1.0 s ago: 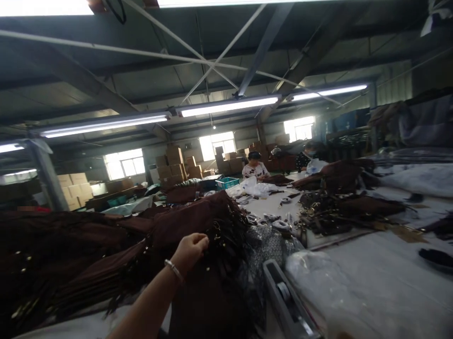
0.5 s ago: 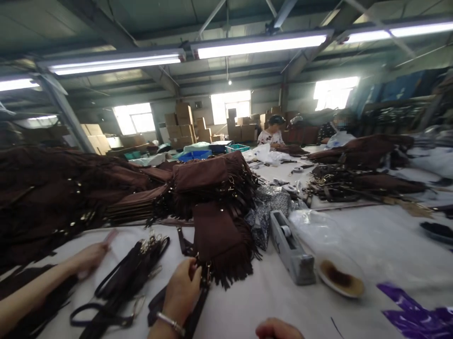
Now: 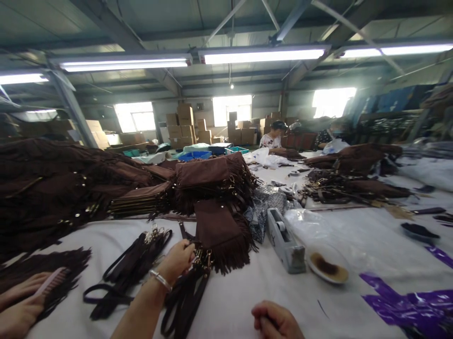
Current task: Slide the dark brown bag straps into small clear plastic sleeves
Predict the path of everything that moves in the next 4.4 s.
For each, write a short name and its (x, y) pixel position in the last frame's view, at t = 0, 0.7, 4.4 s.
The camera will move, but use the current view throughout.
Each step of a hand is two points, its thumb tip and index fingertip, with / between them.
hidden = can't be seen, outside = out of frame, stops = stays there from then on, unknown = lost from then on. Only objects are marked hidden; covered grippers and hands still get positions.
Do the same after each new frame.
dark brown wrist strap with gold clasp: (191, 297) (204, 292) (227, 286)
left hand: (194, 246)/(194, 252) (215, 257)/(213, 264) (230, 274)/(236, 277)
right hand: (257, 318)/(253, 317) (251, 314)/(244, 311) (262, 251)/(264, 257)

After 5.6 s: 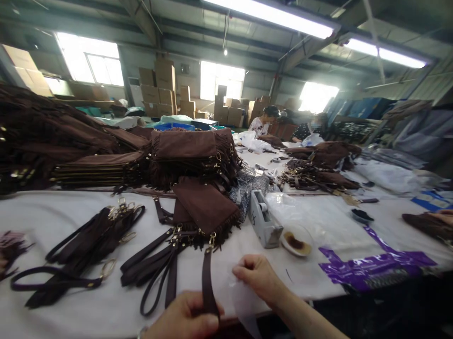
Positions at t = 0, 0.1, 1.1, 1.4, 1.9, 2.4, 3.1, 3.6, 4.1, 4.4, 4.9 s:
dark brown wrist strap with gold clasp: (208, 287) (201, 270) (216, 264) (212, 263) (216, 265) (217, 267) (217, 270) (221, 270) (223, 270) (228, 280) (236, 290)
clear plastic sleeve: (243, 301) (240, 305) (236, 309) (235, 310) (236, 313) (237, 313) (239, 318) (241, 320) (241, 317) (244, 322) (248, 317)
left hand: (220, 318)/(222, 317) (217, 296)/(218, 291) (224, 275)/(225, 275) (219, 272)/(221, 275) (223, 271)/(223, 274) (224, 276)/(225, 277) (223, 278)/(223, 282) (229, 280)/(225, 288) (231, 279)/(224, 290) (224, 261)/(223, 274) (220, 252)/(225, 260)
right hand: (234, 270)/(240, 278) (232, 275)/(237, 284) (231, 294)/(230, 303) (231, 294)/(231, 301) (232, 294)/(230, 306) (232, 293)/(237, 312) (232, 291)/(227, 301) (229, 293)/(225, 290) (229, 280)/(229, 292) (232, 280)/(235, 301) (234, 270)/(244, 290)

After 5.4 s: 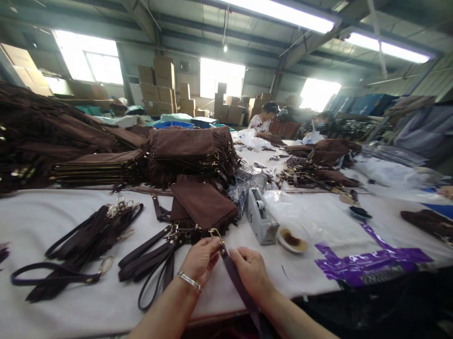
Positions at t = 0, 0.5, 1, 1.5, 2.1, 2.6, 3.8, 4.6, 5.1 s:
dark brown wrist strap with gold clasp: (239, 285) (233, 284) (227, 279) (221, 273) (222, 278) (218, 273) (227, 295) (227, 296) (227, 301)
clear plastic sleeve: (246, 298) (234, 287) (225, 276) (218, 266) (220, 270) (220, 278) (225, 290) (227, 293) (227, 297)
left hand: (221, 238)/(217, 240) (214, 245)/(211, 247) (209, 235)/(210, 238) (201, 240)/(204, 245) (200, 237)/(199, 239) (218, 259)/(218, 265) (212, 244)/(214, 247) (211, 238)/(215, 242) (214, 249)/(220, 253)
right hand: (231, 248)/(242, 266) (224, 266)/(230, 275) (218, 261)/(225, 272) (210, 248)/(214, 258) (209, 251)/(211, 260) (209, 244)/(209, 252) (223, 292)/(230, 302) (227, 306)/(233, 316) (226, 307)/(231, 319)

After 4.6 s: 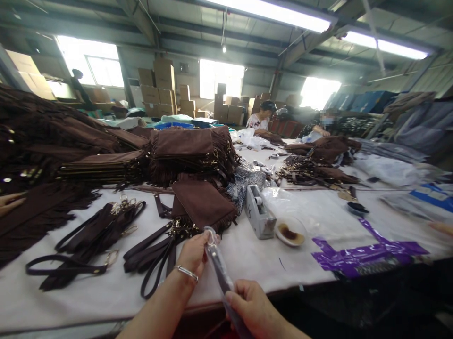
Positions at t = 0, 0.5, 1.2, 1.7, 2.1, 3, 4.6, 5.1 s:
dark brown wrist strap with gold clasp: (226, 284) (226, 288) (226, 286) (221, 283) (217, 280) (186, 302) hidden hidden
clear plastic sleeve: (225, 282) (225, 286) (227, 289) (222, 286) (219, 284) (187, 293) hidden hidden
left hand: (211, 232)/(214, 236) (213, 242)/(219, 246) (201, 222)/(202, 229) (198, 220)/(198, 228) (196, 220)/(197, 230) (193, 257)/(194, 269) unknown
right hand: (225, 293)/(231, 303) (225, 293)/(229, 305) (235, 285)/(233, 301) (222, 291)/(229, 300) (209, 274)/(213, 284) (195, 242)/(197, 256) (271, 205)/(269, 211) (276, 222)/(275, 226)

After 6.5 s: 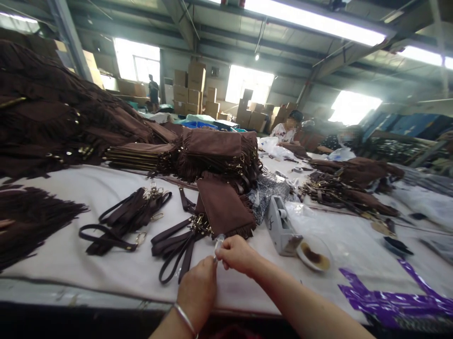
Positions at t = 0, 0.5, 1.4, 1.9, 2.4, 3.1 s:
dark brown wrist strap with gold clasp: (215, 261) (215, 263) (214, 265) (208, 285) (222, 277) (224, 297)
clear plastic sleeve: (217, 252) (216, 255) (216, 258) (213, 273) (223, 267) (225, 285)
left hand: (209, 266)/(214, 270) (208, 269)/(211, 273) (215, 262)/(219, 267) (219, 263)/(221, 272) (230, 270)/(230, 283) (222, 262)/(221, 276)
right hand: (220, 254)/(219, 262) (218, 257)/(221, 263) (225, 263)/(225, 269) (223, 268)/(220, 271) (228, 262)/(227, 273) (227, 270)/(228, 275)

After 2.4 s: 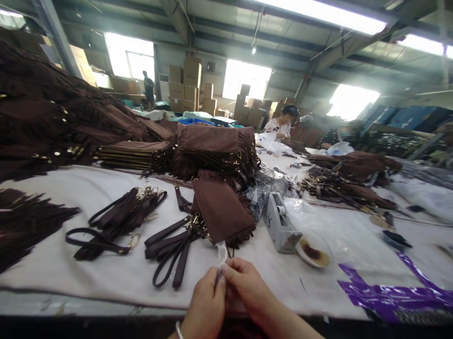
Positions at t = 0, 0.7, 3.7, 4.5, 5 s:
dark brown wrist strap with gold clasp: (219, 279) (221, 299) (246, 290) stops
clear plastic sleeve: (220, 268) (223, 287) (246, 285) stops
dark brown wrist strap with gold clasp: (171, 263) (171, 263) (219, 259) (212, 268) (217, 259)
clear plastic sleeve: hidden hidden (264, 275) (233, 273) (235, 269)
left hand: (226, 273)/(227, 286) (218, 264)/(217, 278) (234, 242)/(234, 253) (220, 246)/(224, 258) (236, 256)/(229, 263)
right hand: (223, 264)/(223, 276) (223, 272)/(225, 277) (268, 270)/(270, 277) (235, 254)/(238, 263) (239, 258)/(239, 266)

